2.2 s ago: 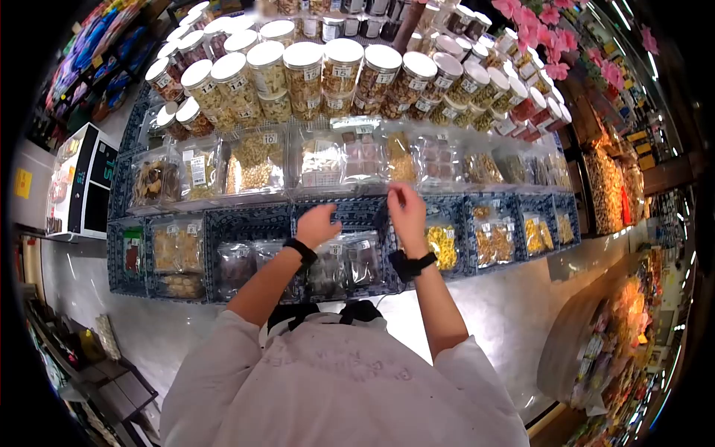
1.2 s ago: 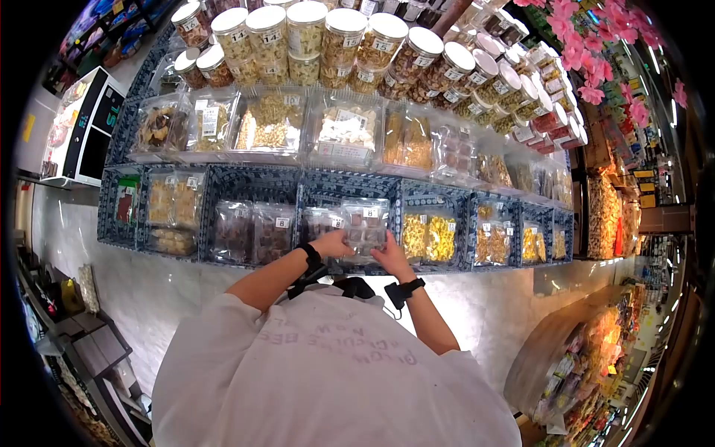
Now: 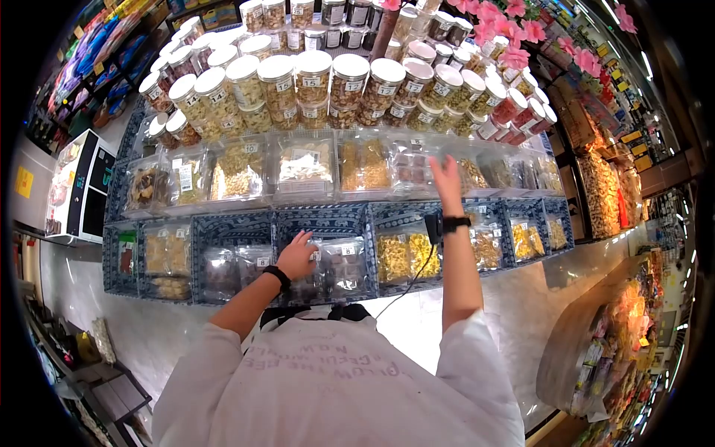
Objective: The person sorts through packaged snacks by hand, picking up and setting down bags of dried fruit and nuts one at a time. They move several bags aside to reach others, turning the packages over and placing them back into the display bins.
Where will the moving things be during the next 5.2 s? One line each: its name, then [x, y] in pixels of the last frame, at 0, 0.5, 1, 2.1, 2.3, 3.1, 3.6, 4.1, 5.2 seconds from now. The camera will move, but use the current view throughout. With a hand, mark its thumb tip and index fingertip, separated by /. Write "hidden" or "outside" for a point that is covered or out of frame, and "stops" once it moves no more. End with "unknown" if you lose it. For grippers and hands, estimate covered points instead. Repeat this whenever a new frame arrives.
clear bag of dark red dried fruit: [411, 165] [410, 162] [383, 160] [292, 229] [300, 233] [318, 229] [318, 237] [318, 238] hidden
clear bag of dark dried fruit with barcode label: hidden hidden hidden [409, 163] [409, 163] [409, 163] [409, 163] [409, 163] [379, 187]
left hand: [312, 260]/[315, 248] [321, 238]/[323, 229] [307, 218]/[311, 211] [273, 243]/[274, 223] [293, 234]/[297, 217] [286, 234]/[291, 231] [296, 239]/[298, 234] [295, 242]/[297, 237] [307, 224]/[317, 226]
right hand: [430, 157]/[445, 153] [410, 166]/[430, 163] [394, 176]/[405, 167] [311, 226]/[309, 217] [308, 230]/[305, 218] [350, 223]/[349, 224] [337, 238]/[337, 226] [339, 237]/[328, 231] [386, 198]/[396, 186]

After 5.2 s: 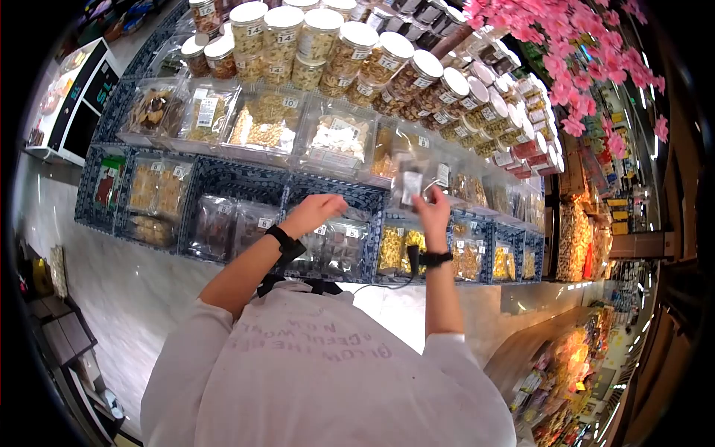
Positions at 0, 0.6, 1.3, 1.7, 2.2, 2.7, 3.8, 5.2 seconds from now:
clear bag of dark dried fruit with barcode label: [411, 182] [327, 244] [315, 200] [305, 200] [321, 201] stops
left hand: [341, 198]/[344, 202] [316, 239]/[333, 228] [283, 242]/[285, 231] [275, 253]/[279, 242] [283, 242]/[288, 236] [301, 256]/[301, 245] [416, 287]/[414, 279] [370, 290]/[369, 282]
right hand: [415, 194]/[426, 186] [341, 256]/[334, 226] [328, 201]/[325, 193] [314, 201]/[314, 195] [382, 280]/[382, 270] [408, 306]/[404, 302] [463, 305]/[460, 303] [390, 244]/[386, 221]

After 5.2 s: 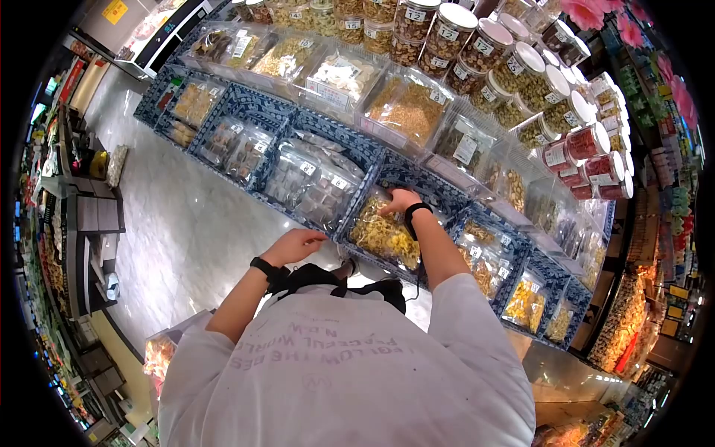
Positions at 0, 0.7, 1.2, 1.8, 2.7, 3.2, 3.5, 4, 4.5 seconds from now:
clear bag of pale yellow dried flowers: [374, 223] [379, 226] [371, 207] [362, 206] [368, 85] stops
clear bag of bright yellow dried flowers: [404, 246] [404, 246] [404, 246] [404, 246] [404, 246] [412, 227] [407, 233] [406, 234] [404, 226]
left hand: [317, 240]/[324, 234] [362, 233]/[367, 192] [366, 205]/[367, 178] [347, 216]/[343, 192] [359, 84]/[337, 70] [340, 89]/[331, 73] [321, 168]/[329, 159] [326, 208]/[334, 205] [390, 226]/[397, 197]
right hand: [381, 212]/[391, 191] [390, 218]/[403, 209] [375, 181]/[390, 163] [367, 218]/[385, 195] [395, 154]/[396, 147] [421, 214]/[431, 197] [413, 222]/[428, 200] [409, 230]/[422, 209] [419, 234]/[425, 214]

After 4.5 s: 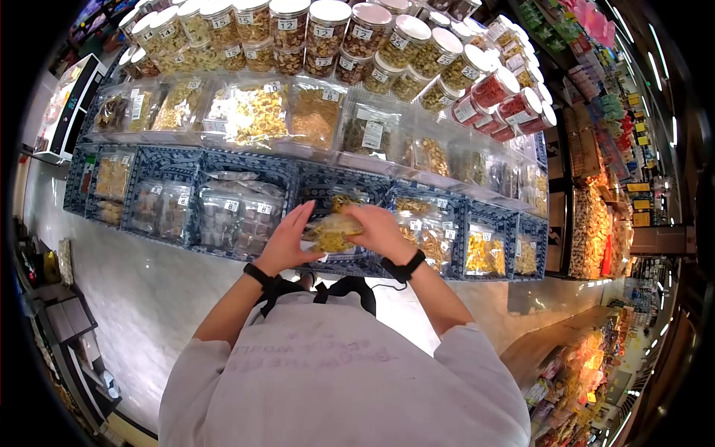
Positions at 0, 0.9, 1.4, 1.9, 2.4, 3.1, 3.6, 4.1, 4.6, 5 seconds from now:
clear bag of bright yellow dried flowers: [334, 231] [433, 146] [413, 147] stops
clear bag of yellow dried flowers: [344, 203] [344, 203] [344, 203] [338, 221] [330, 234] [331, 222] [339, 196] [419, 147] [434, 145] [440, 202]
left hand: [321, 237]/[317, 208] [418, 149]/[400, 119] [352, 182]/[355, 179] [312, 260]/[312, 254] [289, 256]/[290, 249] [318, 222]/[314, 215] [321, 198]/[317, 192] [405, 145]/[390, 133] [409, 136]/[399, 124] [409, 202]/[413, 180]
right hand: [350, 234]/[349, 214] [441, 160]/[457, 139] [422, 204]/[420, 195] [348, 209]/[346, 190] [341, 216]/[344, 206] [368, 213]/[365, 212] [394, 203]/[392, 196] [434, 169]/[440, 155] [437, 171]/[449, 149] [446, 215]/[449, 207]

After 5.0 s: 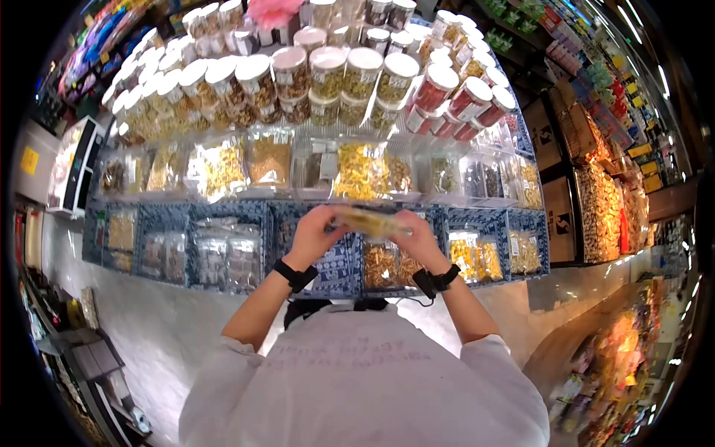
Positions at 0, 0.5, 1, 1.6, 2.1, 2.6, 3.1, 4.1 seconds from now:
clear bag of pale yellow dried flowers: [223, 165] [223, 165] [223, 165] [223, 165] [223, 165] [223, 165] [222, 169] [230, 181]
clear bag of yellow dried flowers: [370, 221] [344, 250] [356, 258] [328, 253] [333, 260] stops
left hand: [347, 226]/[345, 204] [326, 261]/[325, 246] [338, 265]/[336, 253] [319, 255]/[313, 255] [325, 263]/[320, 258] [256, 222]/[260, 218] [204, 182]/[193, 172] [211, 201]/[196, 177]
right hand: [390, 231]/[393, 223] [360, 261]/[367, 259] [374, 260]/[375, 250] [353, 272]/[352, 265] [357, 280]/[355, 274] [310, 253]/[309, 247] [228, 176]/[243, 163] [235, 197]/[242, 188]

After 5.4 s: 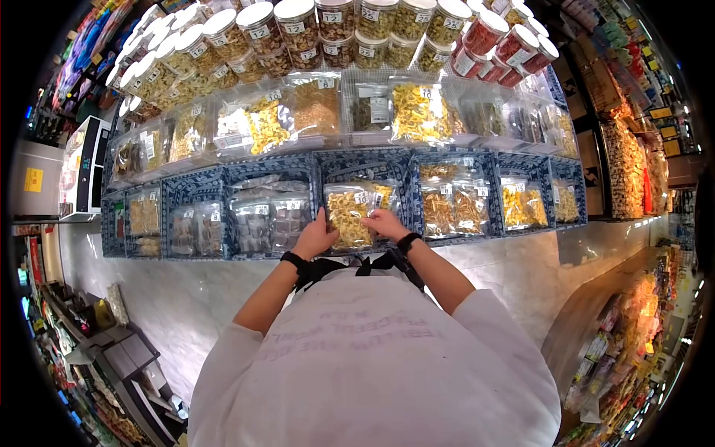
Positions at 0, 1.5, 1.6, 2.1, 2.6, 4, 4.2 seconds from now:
clear bag of pale yellow dried flowers: [351, 216] [439, 216] [445, 218] [475, 232] [487, 223] [386, 211] [394, 227]
clear bag of pale yellow dried flowers: hidden [349, 216] [351, 215] [357, 202] [357, 202] [357, 202] hidden
left hand: [339, 229]/[325, 207] [355, 218]/[357, 200] [358, 213]/[360, 197] [386, 202]/[383, 178] [386, 196]/[382, 179] [377, 216]/[379, 212] [377, 206]/[379, 191]
right hand: [361, 216]/[369, 221] [464, 227]/[459, 219] [472, 232]/[467, 224] [495, 239]/[491, 233] [510, 228]/[505, 220] [402, 207]/[398, 188] [413, 226]/[412, 221]

